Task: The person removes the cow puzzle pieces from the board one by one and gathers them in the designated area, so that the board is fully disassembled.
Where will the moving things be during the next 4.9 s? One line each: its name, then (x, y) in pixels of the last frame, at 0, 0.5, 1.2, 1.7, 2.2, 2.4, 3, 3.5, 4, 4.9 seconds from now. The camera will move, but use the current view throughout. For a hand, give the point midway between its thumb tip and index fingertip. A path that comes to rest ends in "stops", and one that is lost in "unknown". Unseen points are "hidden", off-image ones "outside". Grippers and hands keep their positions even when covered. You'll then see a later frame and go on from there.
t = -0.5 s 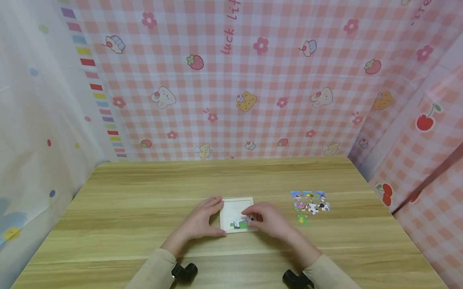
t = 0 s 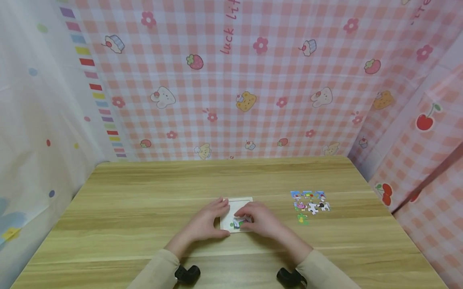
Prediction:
green puzzle piece with white cow legs: (237, 224) (237, 224) (237, 224) (236, 223) (237, 224) (237, 223) (253, 219) (281, 220) (303, 219) (314, 219)
right hand: (237, 218) (235, 221) (235, 221) (235, 220) (235, 219) (235, 217) (251, 213) (275, 214) (297, 213) (309, 214)

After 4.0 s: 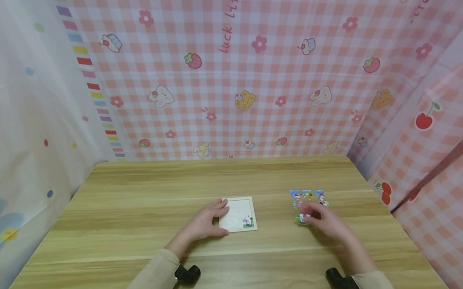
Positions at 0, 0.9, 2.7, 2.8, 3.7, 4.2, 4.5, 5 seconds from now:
green puzzle piece with white cow legs: (302, 218) (314, 218) stops
right hand: (296, 213) (308, 213) (266, 210) (261, 210) (244, 219) stops

